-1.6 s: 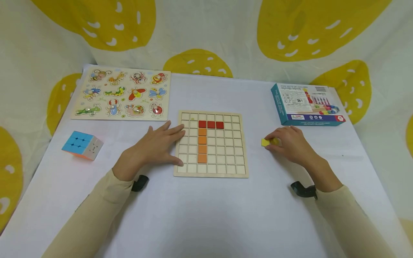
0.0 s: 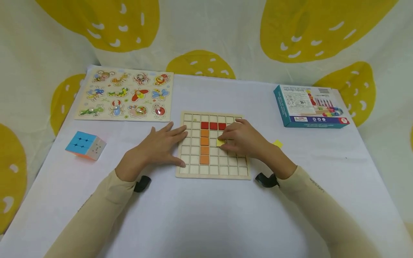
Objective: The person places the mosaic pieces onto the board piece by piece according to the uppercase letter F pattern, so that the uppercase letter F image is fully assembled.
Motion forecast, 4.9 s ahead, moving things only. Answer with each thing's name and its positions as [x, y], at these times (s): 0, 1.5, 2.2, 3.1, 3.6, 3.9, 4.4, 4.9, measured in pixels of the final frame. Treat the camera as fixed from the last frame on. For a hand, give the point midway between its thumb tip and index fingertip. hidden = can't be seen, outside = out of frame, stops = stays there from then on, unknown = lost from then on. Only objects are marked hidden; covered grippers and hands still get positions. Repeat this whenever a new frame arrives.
yellow square mosaic tile: [278, 144] [278, 144] [278, 144] [268, 144] [233, 145] [224, 145] stops
right hand: [224, 144] [226, 141] [272, 144] [272, 144] [236, 145] [226, 146] stops

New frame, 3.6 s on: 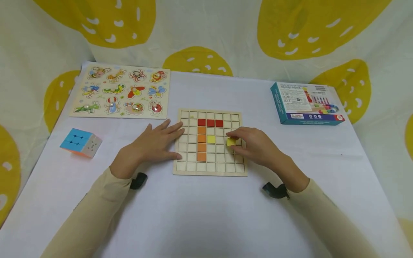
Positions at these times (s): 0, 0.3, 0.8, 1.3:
yellow square mosaic tile: [230, 142] [221, 143] stops
right hand: [233, 142] [223, 143] stops

